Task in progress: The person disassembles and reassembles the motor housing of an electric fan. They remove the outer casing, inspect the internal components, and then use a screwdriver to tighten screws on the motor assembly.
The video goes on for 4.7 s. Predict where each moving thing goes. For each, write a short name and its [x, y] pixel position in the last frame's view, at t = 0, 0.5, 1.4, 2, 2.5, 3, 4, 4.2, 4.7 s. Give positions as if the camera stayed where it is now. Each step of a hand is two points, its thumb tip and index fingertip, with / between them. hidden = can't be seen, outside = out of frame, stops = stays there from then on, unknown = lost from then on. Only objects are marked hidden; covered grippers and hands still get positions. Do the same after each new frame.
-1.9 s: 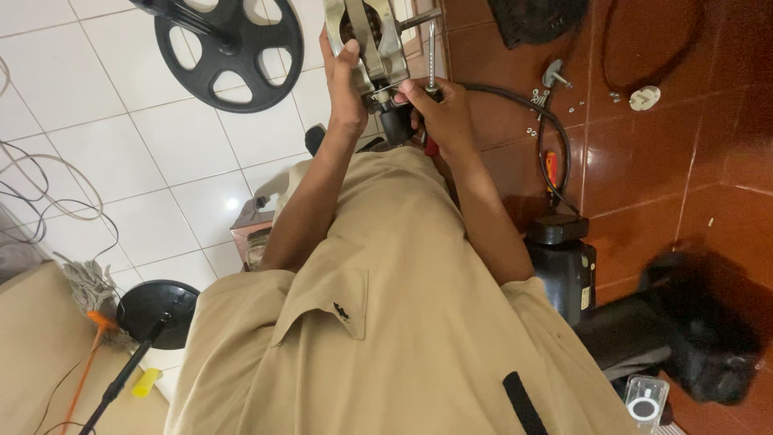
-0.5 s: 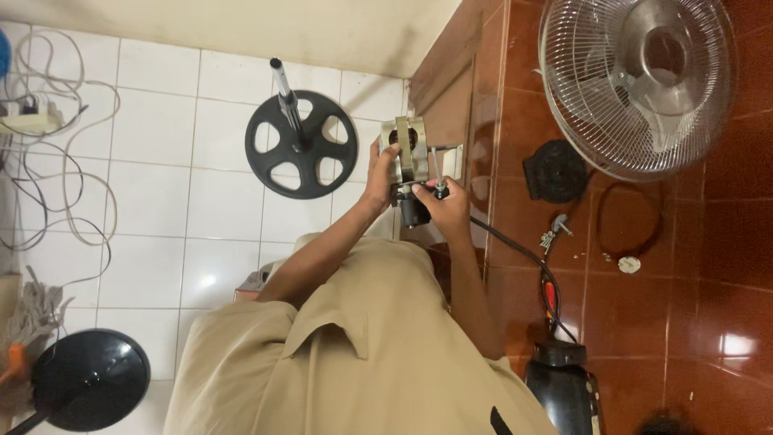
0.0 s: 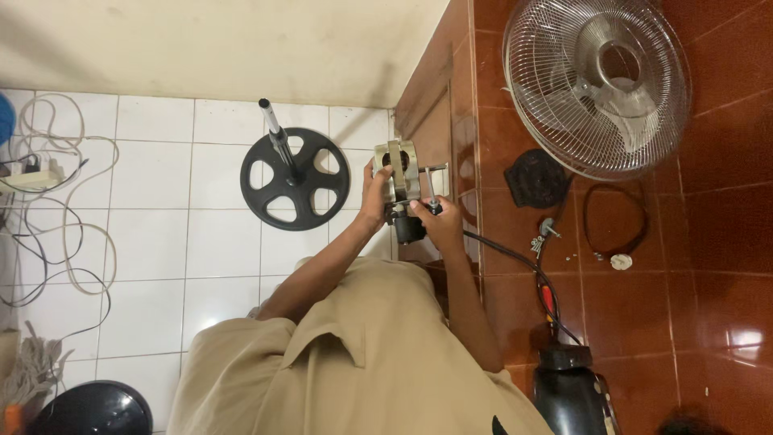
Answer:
metal fan motor: [399, 176] [402, 181] [404, 184] [403, 184] [403, 176] [407, 185] [466, 220] [463, 218] [457, 217]
red and black handled screwdriver: [435, 205] [437, 211] [438, 215] [439, 216] [440, 210] [437, 220] [562, 297] [570, 283] [567, 259]
black motor cable: [505, 250] [505, 250] [505, 250] [505, 250] [505, 250] [505, 250] [539, 244] [533, 245] [515, 244]
left hand: [387, 169]/[380, 157] [390, 172]/[383, 161] [394, 177]/[387, 165] [394, 176]/[385, 166] [393, 172]/[388, 160] [397, 179]/[390, 167] [450, 207]/[459, 212] [448, 207]/[457, 209] [444, 206]/[452, 205]
right hand: [414, 202]/[420, 206] [419, 206]/[420, 213] [418, 211]/[423, 214] [419, 211]/[421, 216] [420, 206]/[420, 214] [416, 216]/[421, 223] [554, 280]/[549, 283] [561, 269]/[557, 272] [556, 250]/[555, 252]

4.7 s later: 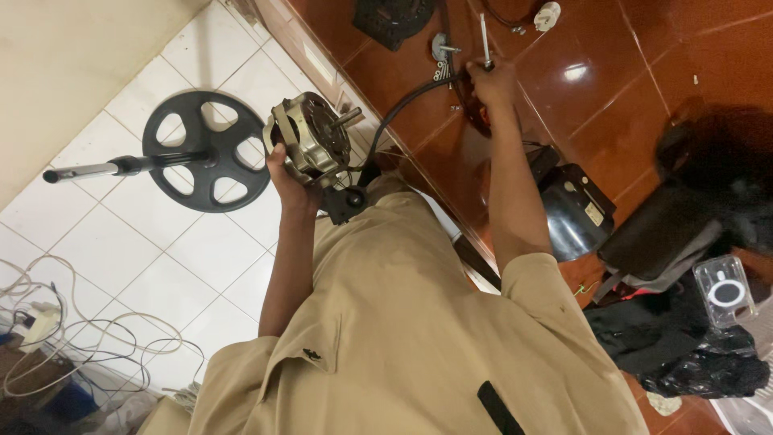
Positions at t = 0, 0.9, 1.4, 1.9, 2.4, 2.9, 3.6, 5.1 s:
metal fan motor: [309, 140] [317, 135] [344, 140] [361, 149] [357, 150] [356, 152] [354, 149] [347, 149]
red and black handled screwdriver: [488, 64] [492, 95] [521, 135] [495, 166] [472, 167] [482, 163] [495, 125] [486, 126]
black motor cable: [425, 87] [434, 95] [453, 127] [455, 176] [441, 184] [442, 177] [437, 156] [437, 156]
left hand: [278, 148]/[299, 128] [287, 141]/[311, 127] [315, 141]/[340, 134] [341, 146]/[361, 141] [335, 148]/[357, 146] [336, 151]/[358, 147] [332, 150]/[357, 147] [326, 149]/[349, 141]
right hand: [469, 63]/[473, 65] [480, 96]/[490, 87] [512, 136]/[517, 126] [488, 164]/[496, 161] [468, 163]/[476, 161] [479, 163]/[492, 162] [487, 118]/[493, 122] [458, 157]/[458, 136]

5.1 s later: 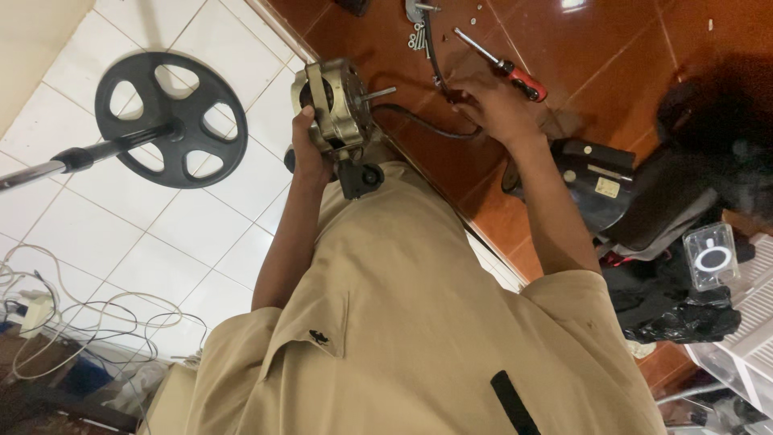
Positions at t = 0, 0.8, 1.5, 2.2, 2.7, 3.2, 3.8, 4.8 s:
metal fan motor: [331, 109] [331, 110] [335, 109] [333, 109] [333, 111] [333, 110] [350, 102] [385, 115]
left hand: [307, 110]/[332, 99] [307, 111]/[331, 100] [307, 110]/[332, 98] [306, 109]/[334, 100] [306, 111]/[333, 102] [307, 109]/[334, 101] [322, 107]/[350, 94] [359, 117]/[383, 105]
right hand: [456, 110]/[455, 86] [442, 100]/[437, 84] [447, 97]/[446, 85] [473, 58]/[473, 60] [493, 25]/[492, 24] [489, 28]/[494, 15] [468, 69]/[475, 60] [449, 74]/[458, 57]

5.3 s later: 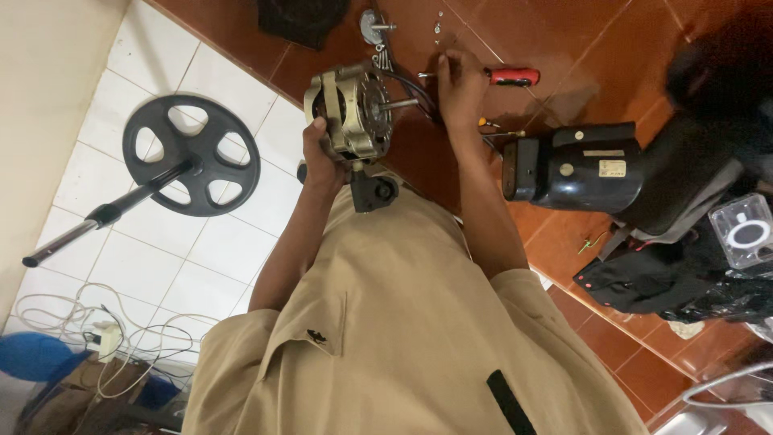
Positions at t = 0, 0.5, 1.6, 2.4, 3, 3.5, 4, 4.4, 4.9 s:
right hand: [443, 58]/[448, 54] [450, 53]/[452, 44] outside [440, 40]/[450, 19] [450, 35]/[453, 29] [450, 39]/[451, 30] [453, 18]/[456, 4] [455, 12]/[458, 8] [452, 31]/[451, 21]

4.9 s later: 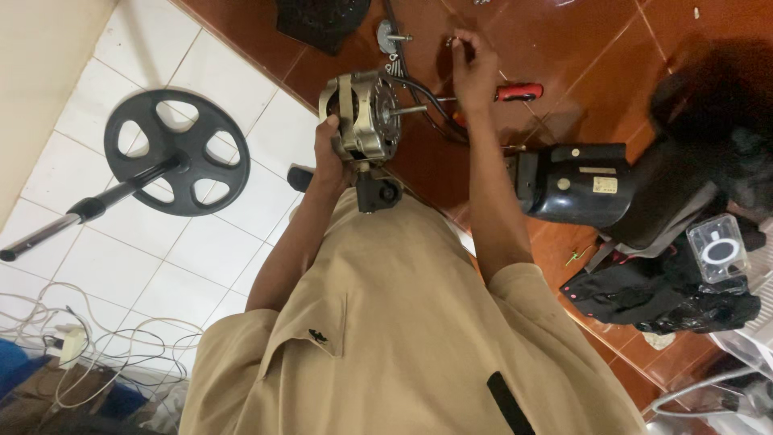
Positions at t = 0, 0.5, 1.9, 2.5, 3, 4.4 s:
metal fan motor: [360, 117] [366, 114] [348, 104] [348, 85] [330, 67] [331, 59]
red and black handled screwdriver: [498, 93] [498, 93] [498, 93] [477, 91] [483, 101] [382, 138]
left hand: [332, 117]/[361, 111] [339, 112]/[367, 106] [325, 93]/[357, 91] [320, 79]/[353, 69] [289, 56]/[337, 41] [292, 38]/[333, 38]
right hand: [457, 41]/[457, 32] [436, 57]/[442, 43] [450, 127]/[450, 103] [465, 97]/[472, 69] [477, 103]/[489, 76] [380, 115]/[374, 110]

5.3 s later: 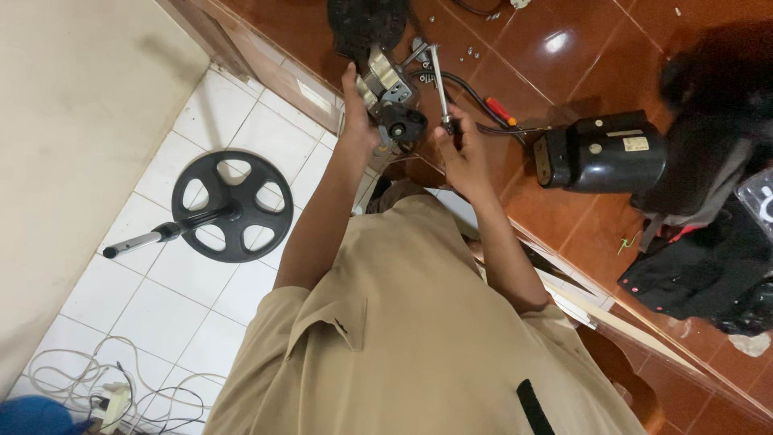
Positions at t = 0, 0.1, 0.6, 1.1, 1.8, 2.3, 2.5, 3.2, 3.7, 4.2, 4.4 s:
metal fan motor: [385, 87] [386, 85] [389, 75] [384, 73] [373, 65] [367, 62] [367, 61] [368, 63] [370, 64] [373, 71] [374, 71]
red and black handled screwdriver: [446, 121] [443, 112] [427, 134] [429, 138] [434, 144] [431, 139] [431, 140] stops
left hand: [349, 61]/[391, 68] [351, 62]/[392, 70] [366, 59]/[375, 73] [410, 88]/[392, 91] [382, 80]/[379, 85] [385, 73]/[366, 74] [386, 73]/[373, 74] [388, 73]/[346, 72] [393, 74]/[348, 78] [392, 78]/[364, 77] [394, 80]/[370, 80]
right hand: [438, 133]/[444, 111] [434, 124]/[441, 99] [418, 139]/[428, 119] [419, 150]/[428, 123] [436, 155]/[430, 135] [433, 153]/[431, 132] [433, 152]/[431, 131] [436, 154]/[433, 130] [436, 153]/[441, 123] stops

